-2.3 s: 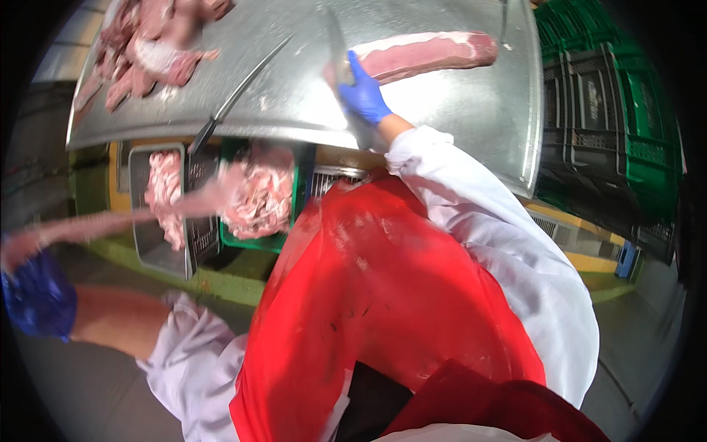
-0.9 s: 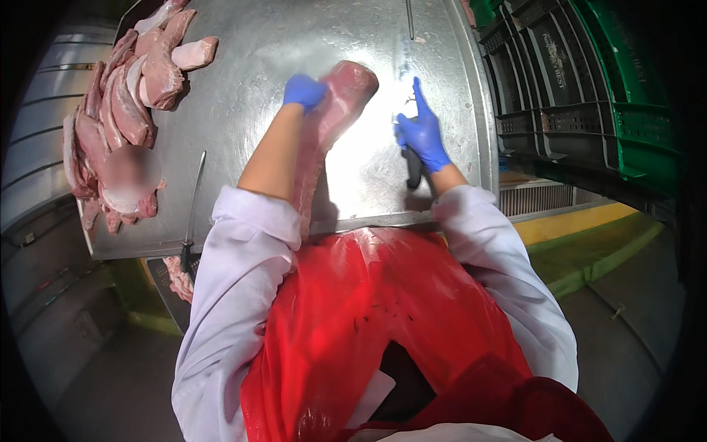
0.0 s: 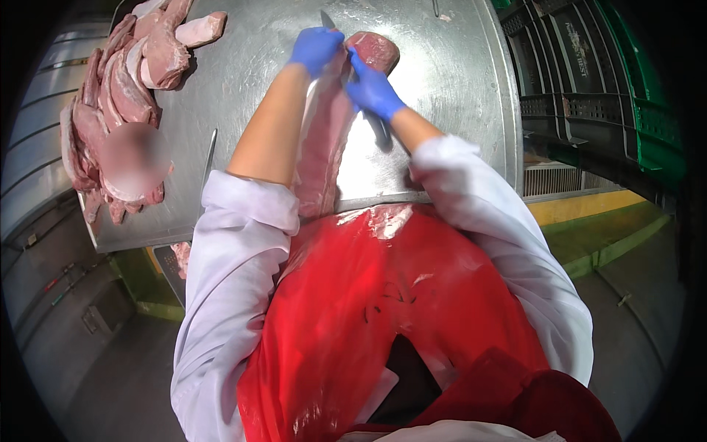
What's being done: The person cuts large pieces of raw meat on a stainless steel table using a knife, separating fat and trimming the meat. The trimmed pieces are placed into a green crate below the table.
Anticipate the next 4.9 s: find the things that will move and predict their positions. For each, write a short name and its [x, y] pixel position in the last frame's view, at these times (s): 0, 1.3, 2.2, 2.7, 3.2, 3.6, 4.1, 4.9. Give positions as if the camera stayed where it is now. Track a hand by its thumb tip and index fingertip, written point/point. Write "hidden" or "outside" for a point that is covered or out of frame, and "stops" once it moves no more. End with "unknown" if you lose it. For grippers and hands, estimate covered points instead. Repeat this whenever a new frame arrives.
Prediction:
large black-handled knife: [351, 66] [325, 183] [315, 128] [375, 175] [467, 158] [486, 161] [471, 138] [441, 159]
pork loin: [331, 122] [331, 108] [331, 108] [353, 90] [363, 87] [352, 81] hidden hidden
strip of trimmed fat: hidden [245, 147] [205, 310] hidden hidden hidden hidden hidden
half pork loin: hidden hidden hidden [305, 120] outside hidden hidden hidden
pork loin: [166, 50] [166, 50] [166, 50] [166, 50] [166, 50] [166, 50] [166, 50] [186, 31]
left hand: [340, 37]/[340, 43] [156, 88]/[152, 97] [167, 328]/[165, 331] [297, 144]/[276, 120] outside [340, 93]/[320, 81] outside [183, 49]/[191, 50]
right hand: [350, 88]/[357, 54] [345, 195]/[323, 163] [329, 144]/[314, 110] [401, 196]/[381, 161] [476, 195]/[482, 156] [485, 198]/[497, 165] [469, 167]/[479, 134] [437, 197]/[453, 163]

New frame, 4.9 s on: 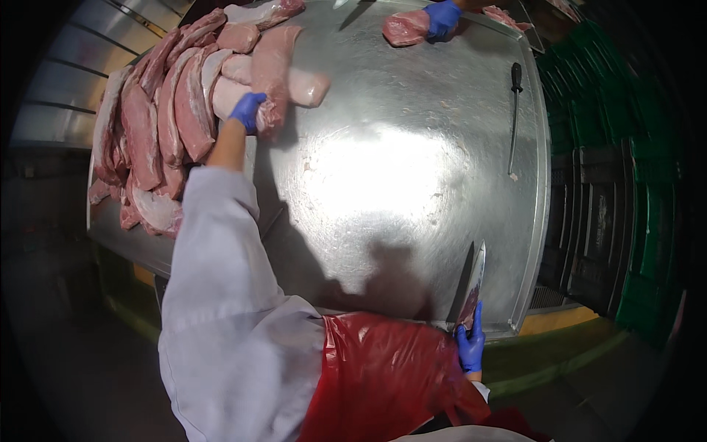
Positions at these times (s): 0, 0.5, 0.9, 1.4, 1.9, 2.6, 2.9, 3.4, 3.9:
large black-handled knife: [473, 298] [490, 301] [504, 325] [520, 311] [479, 227] [470, 226] [463, 235] [508, 269] [487, 231]
pork loin: [273, 72] [435, 98] [409, 150] [435, 245] [422, 233] [433, 233] [432, 234] [430, 236] [421, 231]
left hand: [266, 94]/[273, 98] [401, 90]/[418, 85] [396, 186]/[401, 166] [433, 319]/[438, 296] [374, 259]/[375, 216] [390, 271]/[384, 241] [395, 272]/[386, 239] [454, 241]/[442, 234] [448, 228]/[436, 222]
right hand: [461, 328]/[481, 303] [480, 334]/[498, 310] [493, 346]/[512, 325] [509, 332]/[526, 313] [468, 249]/[480, 232] [461, 255]/[480, 230] [453, 261]/[472, 234] [493, 293]/[516, 270] [474, 250]/[498, 227]

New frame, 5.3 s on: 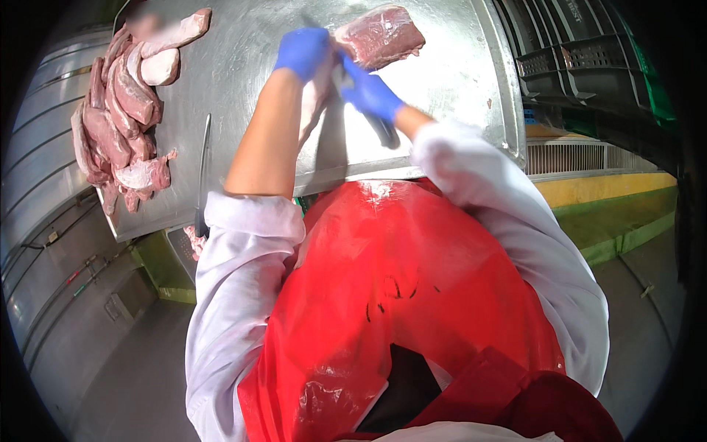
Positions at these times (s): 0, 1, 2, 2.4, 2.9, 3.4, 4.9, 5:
large black-handled knife: [348, 75] [299, 78] [348, 56] [370, 48] [401, 2] [392, 122] [347, 101] [342, 92]
pork loin: [342, 66] [307, 80] [307, 80] [307, 80] [323, 67] [336, 90] [330, 85] [328, 88]
strip of trimmed fat: hidden [280, 83] [147, 250] [217, 262] hidden hidden hidden hidden
left hand: [323, 39]/[324, 42] [328, 34]/[327, 45] [163, 258]/[158, 257] [190, 283]/[189, 280] [285, 97]/[272, 81] [300, 119]/[289, 111] [317, 11]/[318, 14] [317, 10]/[318, 12]
right hand: [346, 88]/[342, 49] [309, 112]/[310, 78] [250, 175]/[246, 147] [370, 67]/[378, 27] [394, 25]/[415, 5] [414, 160]/[405, 115] [356, 125]/[352, 88] [344, 104]/[342, 67]

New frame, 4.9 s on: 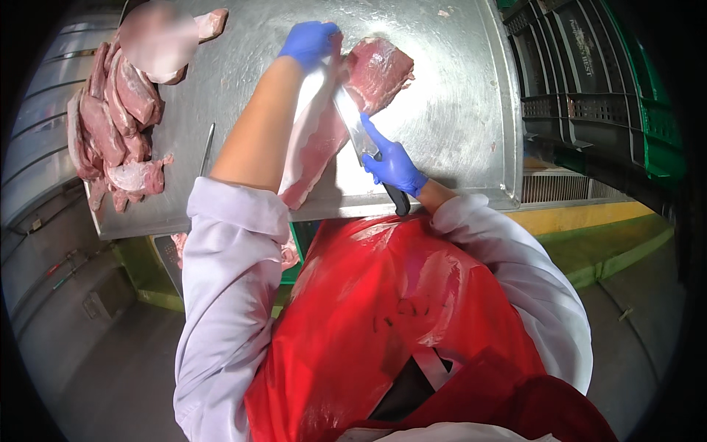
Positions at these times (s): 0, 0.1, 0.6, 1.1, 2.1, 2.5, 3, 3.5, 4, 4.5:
large black-handled knife: [358, 133] [353, 123] [331, 117] [328, 174] [273, 212] [238, 234] [300, 106] [366, 204] [488, 139] [500, 136]
pork loin: [337, 110] [335, 114] [323, 106] [323, 106] [323, 106] [323, 106] [306, 114] [337, 103] [337, 103] [357, 93]
strip of trimmed fat: [329, 61] [329, 64] [318, 71] [279, 118] [172, 305] [145, 298] hidden hidden hidden hidden
left hand: [335, 33]/[334, 37] [335, 32]/[336, 35] [317, 16]/[319, 24] [247, 18]/[247, 29] [68, 286]/[83, 296] [91, 375]/[94, 379] [272, 168]/[256, 136] [253, 150]/[250, 127] outside [345, 79]/[351, 69]
right hand: [365, 158]/[363, 119] [355, 136]/[356, 97] [333, 138]/[327, 99] [334, 187]/[320, 148] [266, 203]/[255, 181] [251, 246]/[239, 215] [313, 126]/[305, 95] [392, 231]/[380, 197] [491, 182]/[503, 142] [499, 171]/[514, 136]

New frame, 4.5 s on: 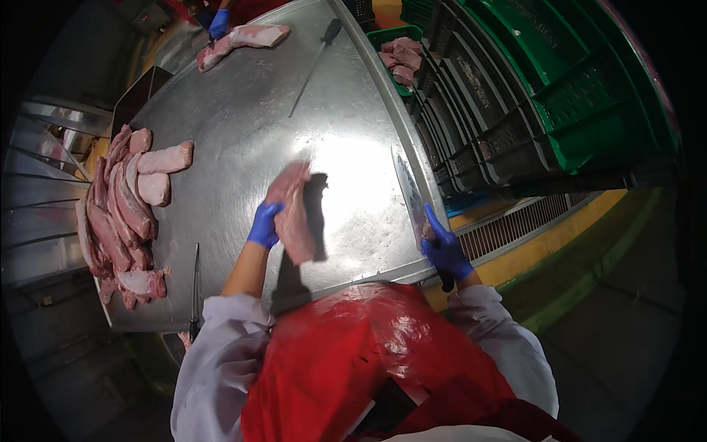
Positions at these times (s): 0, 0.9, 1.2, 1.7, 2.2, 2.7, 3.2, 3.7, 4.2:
large black-handled knife: [416, 210] [361, 232] [355, 239] [374, 217] [368, 203] [381, 211] [296, 184] [294, 198] [298, 246]
pork loin: [166, 159] [167, 161] [166, 166] [227, 217] [261, 247] [260, 246] [258, 231] [257, 235] [258, 243]
left hand: [279, 203]/[287, 191] [187, 167]/[184, 144] [192, 172]/[190, 157] [259, 250]/[243, 222] [297, 229]/[281, 209] [310, 216]/[304, 208] [267, 232]/[257, 213] [271, 229]/[263, 211] [261, 233]/[259, 218]
right hand: [425, 241]/[429, 205] [366, 273]/[372, 235] [356, 278]/[365, 240] [376, 249]/[381, 224] [373, 233]/[376, 208] [381, 234]/[387, 209] [308, 212]/[308, 179] [299, 225]/[303, 190] [302, 270]/[307, 239]

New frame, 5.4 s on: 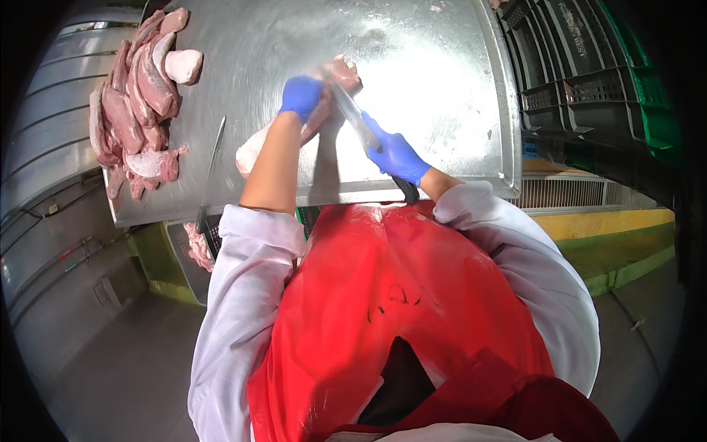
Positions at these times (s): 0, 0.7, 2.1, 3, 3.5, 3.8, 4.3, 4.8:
large black-handled knife: [359, 124] [340, 126] [292, 169] [250, 189] [285, 141] [353, 58] [334, 117] [383, 110]
pork loin: [300, 116] [303, 119] [293, 118] [293, 118] [293, 118] [299, 113] [280, 125] [273, 128]
strip of trimmed fat: hidden hidden [271, 132] [200, 200] [148, 279] [208, 270] hidden hidden
left hand: [321, 86]/[321, 92] [307, 70]/[308, 72] [318, 76]/[311, 80] [192, 211]/[179, 211] [126, 342]/[125, 336] [174, 280]/[178, 279] [219, 201]/[212, 195] [282, 99]/[266, 93]
right hand: [371, 146]/[365, 109] [344, 139]/[341, 104] [294, 185]/[294, 148] [247, 193]/[248, 185] [291, 165]/[289, 127] [349, 75]/[362, 43] [332, 136]/[341, 100] [394, 149]/[397, 105]

